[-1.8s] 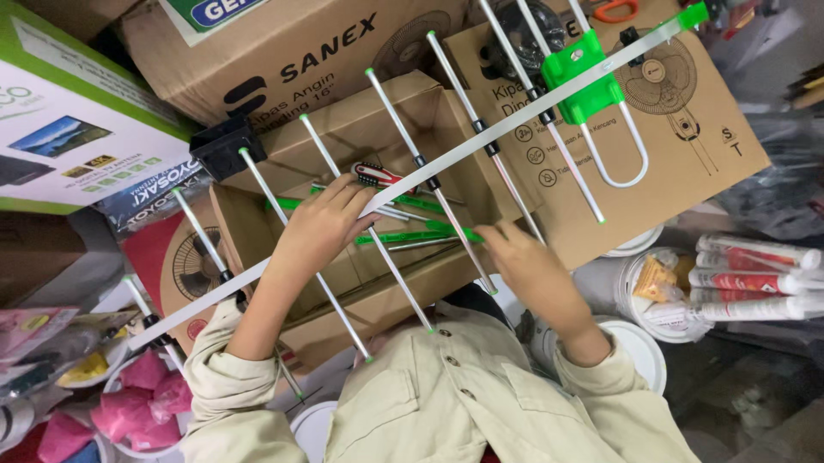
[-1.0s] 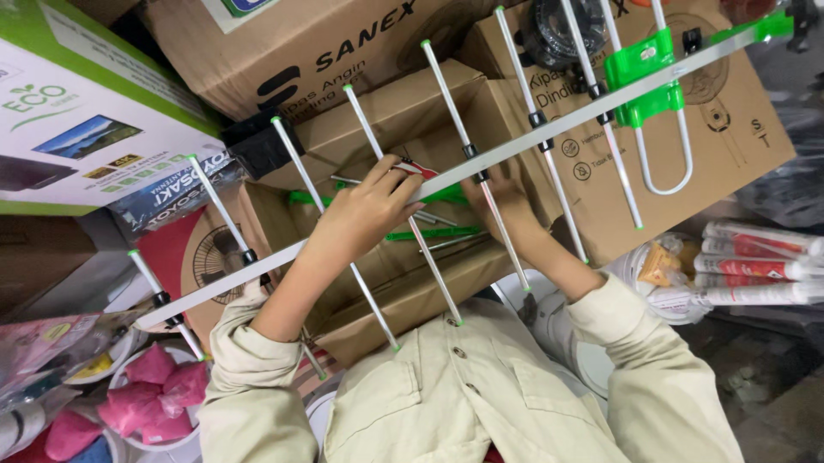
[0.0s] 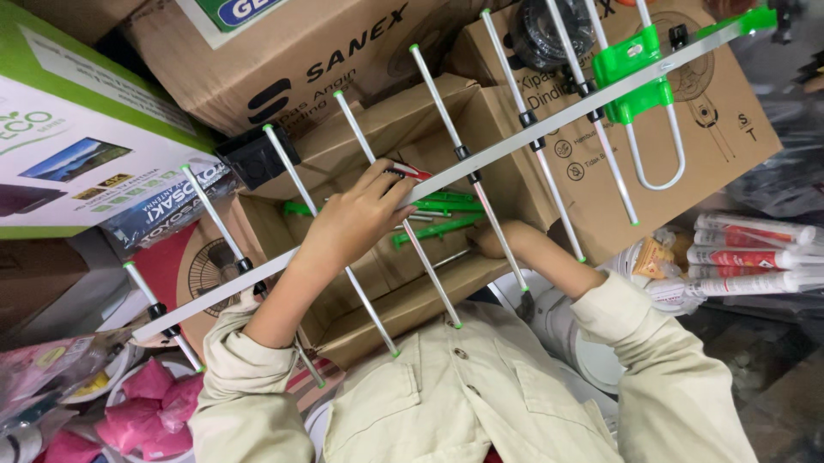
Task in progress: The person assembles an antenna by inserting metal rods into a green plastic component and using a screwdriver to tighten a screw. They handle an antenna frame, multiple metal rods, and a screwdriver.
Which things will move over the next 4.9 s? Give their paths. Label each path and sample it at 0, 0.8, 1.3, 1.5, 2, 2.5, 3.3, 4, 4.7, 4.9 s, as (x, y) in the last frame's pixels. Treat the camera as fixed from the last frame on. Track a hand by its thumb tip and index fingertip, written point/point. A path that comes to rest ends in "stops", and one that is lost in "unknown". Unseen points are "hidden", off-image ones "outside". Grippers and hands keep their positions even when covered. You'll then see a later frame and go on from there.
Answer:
aluminium antenna frame with green fittings: (532, 132) (537, 128) (532, 142) (546, 139) (570, 119) (548, 110) (560, 106) (568, 106) stops
short aluminium rod: hidden (542, 189) (751, 60) (770, 22) (785, 19) (779, 46) (815, 23) (816, 32) (822, 33) outside
left hand: (409, 211)/(407, 184) (407, 206)/(409, 175) (427, 188)/(426, 132) (539, 151)/(559, 95) outside outside outside outside outside outside
right hand: (469, 245)/(466, 237) (579, 231)/(576, 213) (753, 77)/(753, 66) (787, 56)/(799, 38) (811, 51)/outside (789, 95)/(810, 94) (792, 68)/outside (775, 78)/outside (801, 73)/outside (808, 65)/outside

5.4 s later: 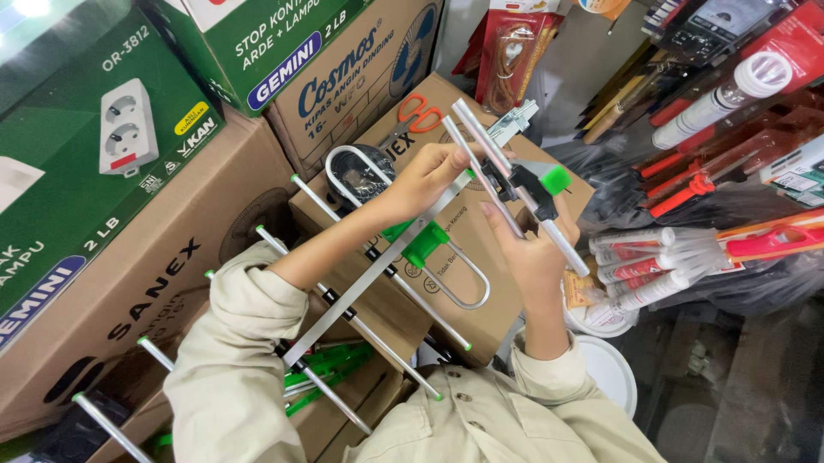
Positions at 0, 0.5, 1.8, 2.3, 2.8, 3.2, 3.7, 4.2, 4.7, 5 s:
short aluminium rod: (484, 177) (485, 175) (489, 184) (488, 185) (489, 182) (493, 177) (510, 169) (494, 185) stops
left hand: (469, 153)/(502, 159) (471, 152)/(503, 155) (480, 176)/(504, 161) (479, 178)/(499, 158) (473, 167)/(498, 165) (481, 156)/(506, 171) (492, 144)/(513, 159) (482, 163)/(506, 170) stops
right hand: (484, 204)/(516, 180) (489, 200)/(519, 169) (498, 207)/(522, 175) (500, 206)/(517, 176) (499, 206)/(518, 175) (503, 206)/(532, 172) (508, 197)/(538, 173) (503, 218)/(517, 184) (505, 226)/(517, 188) (510, 224)/(523, 179)

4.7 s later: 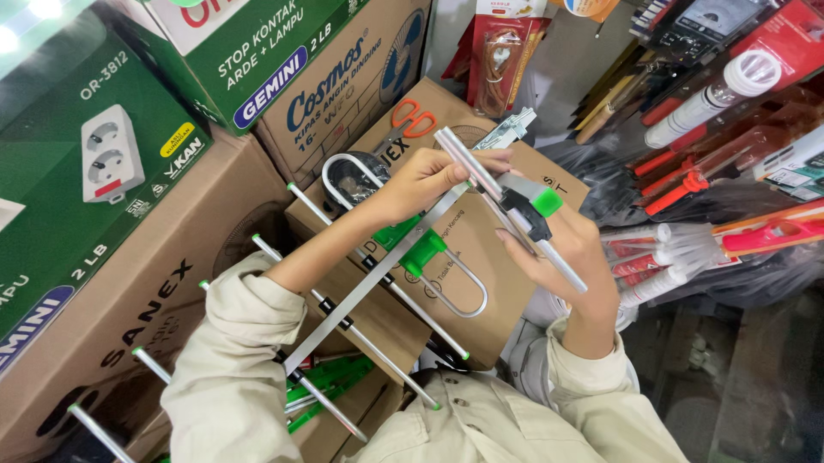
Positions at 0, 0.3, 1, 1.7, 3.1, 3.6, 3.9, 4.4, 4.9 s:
short aluminium rod: (487, 197) (487, 198) (488, 189) (483, 187) (484, 177) (485, 179) (480, 180) (479, 183) (482, 189)
left hand: (471, 170)/(498, 176) (473, 173)/(501, 177) (473, 176)/(496, 174) (476, 189)/(495, 183) (488, 195)/(508, 177) (487, 194)/(507, 180) (478, 190)/(498, 184) (437, 140)/(495, 175) (444, 149)/(492, 181)
right hand: (502, 234)/(512, 196) (507, 231)/(517, 187) (521, 227)/(524, 181) (511, 230)/(524, 246) (517, 222)/(511, 233) (524, 220)/(517, 236) (526, 231)/(524, 234) (521, 233)/(507, 245) (511, 234)/(508, 225)

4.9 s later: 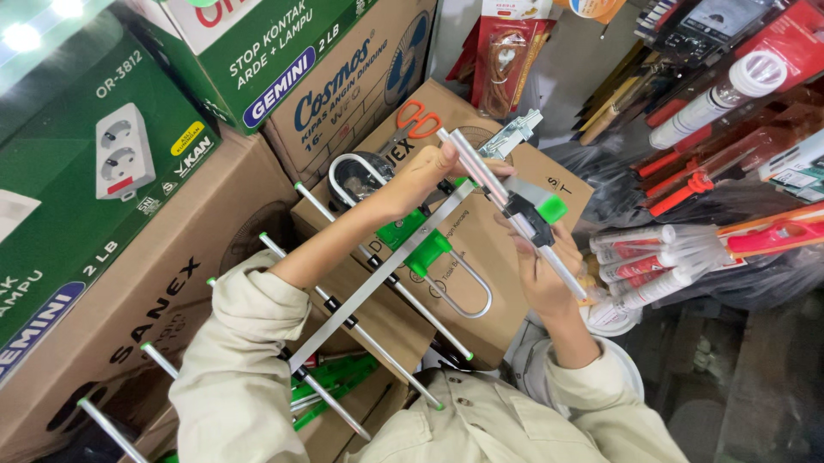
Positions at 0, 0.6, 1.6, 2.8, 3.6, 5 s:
left hand: (450, 146)/(497, 178) (430, 125)/(494, 178) (433, 124)/(494, 174) (333, 364)/(320, 300) (283, 407)/(267, 371) outside/(198, 442)
right hand: (515, 232)/(512, 223) (524, 241)/(519, 235) (516, 244)/(512, 221) (466, 248)/(453, 251) (489, 351)/(486, 348) (365, 421)/(358, 412)

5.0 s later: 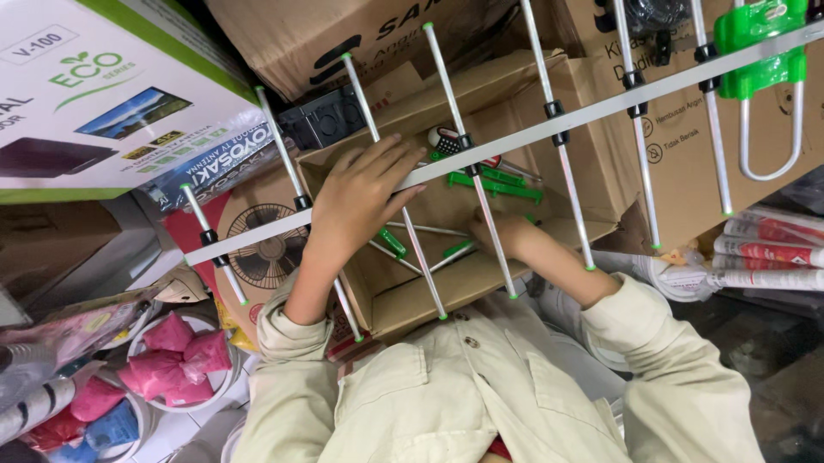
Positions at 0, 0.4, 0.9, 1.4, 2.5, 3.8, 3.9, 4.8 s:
aluminium antenna frame with green fittings: (636, 95) (635, 92) (626, 89) (606, 89) (590, 96) (618, 91) (613, 93) (613, 98)
short aluminium rod: (453, 257) (459, 252) (509, 221) (712, 143) outside outside outside outside
left hand: (419, 190)/(418, 148) (418, 185)/(415, 148) (423, 183)/(417, 135) (429, 186)/(420, 114) outside outside outside outside
right hand: (479, 240)/(473, 229) (486, 245)/(483, 236) (542, 254)/(533, 230) (698, 189)/(716, 163) outside outside outside outside

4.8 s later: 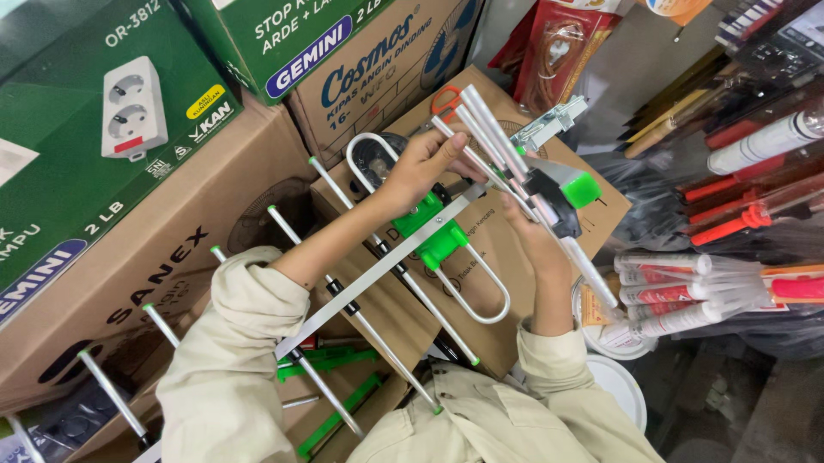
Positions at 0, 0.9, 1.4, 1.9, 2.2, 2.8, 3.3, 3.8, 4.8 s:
short aluminium rod: (484, 167) (493, 165) (493, 165) (497, 174) (498, 175) (497, 174) (495, 169) (494, 166) (503, 167)
left hand: (460, 138)/(483, 141) (462, 138)/(482, 137) (465, 132)/(485, 154) (469, 139)/(485, 144) (470, 141)/(486, 146) (469, 142)/(483, 159) (470, 146)/(484, 164) (471, 147)/(485, 169) (477, 132)/(483, 168)
right hand: (501, 193)/(514, 176) (508, 192)/(516, 175) (498, 199)/(515, 179) (507, 196)/(512, 173) (506, 198)/(512, 180) (506, 197)/(512, 179) (511, 190)/(529, 162) (521, 187)/(536, 159) (503, 186)/(526, 163)

